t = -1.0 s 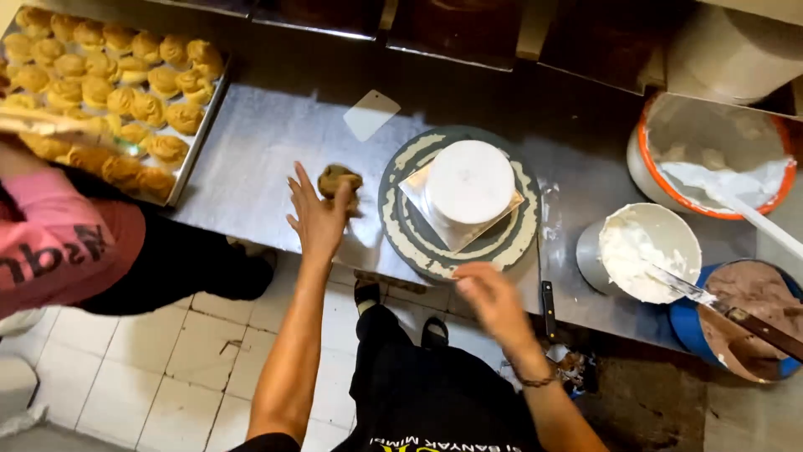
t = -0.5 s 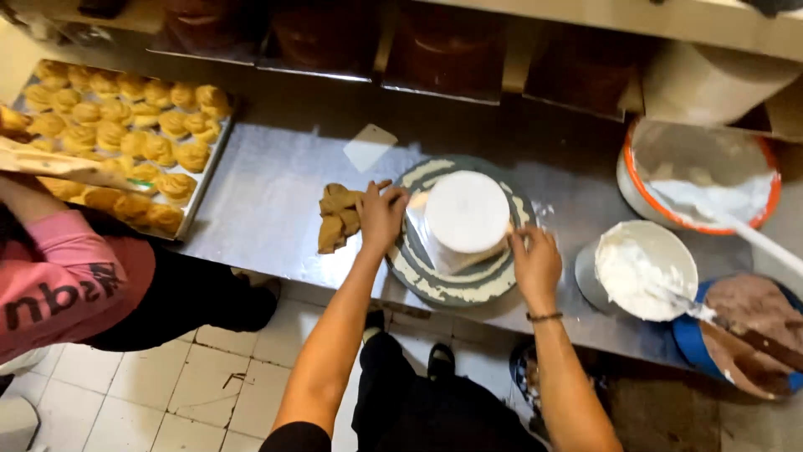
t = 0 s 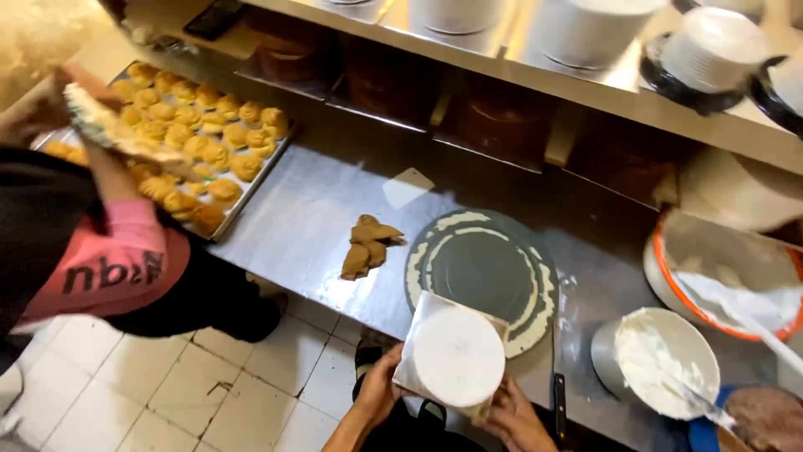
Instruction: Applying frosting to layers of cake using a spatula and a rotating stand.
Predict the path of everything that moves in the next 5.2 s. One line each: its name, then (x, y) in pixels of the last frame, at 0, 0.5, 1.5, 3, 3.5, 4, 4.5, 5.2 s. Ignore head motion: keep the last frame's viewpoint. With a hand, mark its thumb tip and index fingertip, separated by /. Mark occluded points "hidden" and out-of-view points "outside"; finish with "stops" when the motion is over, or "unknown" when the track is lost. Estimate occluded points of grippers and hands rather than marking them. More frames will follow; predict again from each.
white frosted cake on foil board: (455, 358) (394, 210) outside outside hidden hidden hidden hidden
chocolate cake on foil board: hidden hidden outside hidden (432, 275) (521, 302) (511, 293) (511, 293)
metal spatula with wooden handle: (718, 416) (718, 416) (718, 416) (718, 416) (718, 416) (718, 416) outside outside
left hand: (399, 355)/(418, 342) (321, 257)/(333, 214) outside unknown
right hand: (487, 411)/(494, 374) (446, 277)/(439, 210) (336, 26)/(335, 26) (411, 220)/(397, 216) (529, 324)/(497, 304) (588, 379)/(586, 362) outside outside

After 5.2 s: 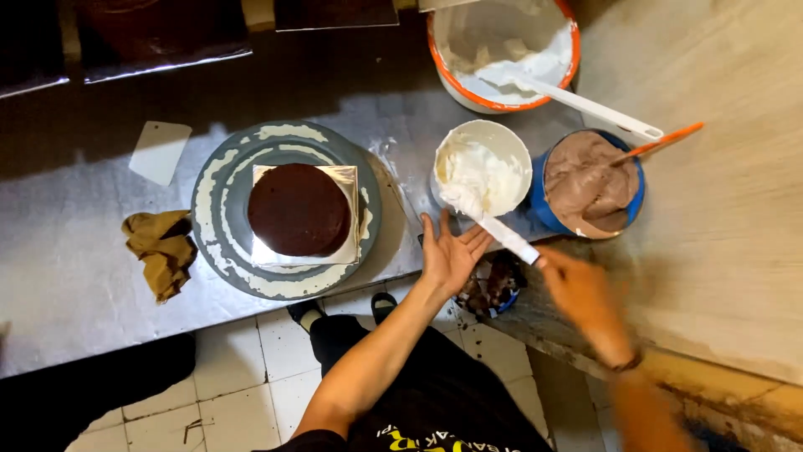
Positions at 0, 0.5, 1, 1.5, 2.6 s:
metal spatula with wooden handle: (517, 244) (397, 254) (488, 194) (527, 194) (440, 208)
left hand: (418, 210)/(441, 208) (392, 251)/(419, 245) (394, 238)/(404, 219) (399, 187)/(406, 176) (393, 233)/(414, 221)
right hand: (544, 263)/(535, 253) (426, 305)/(405, 282) (529, 239)/(513, 219) (551, 220)/(544, 209) (462, 261)/(461, 234)

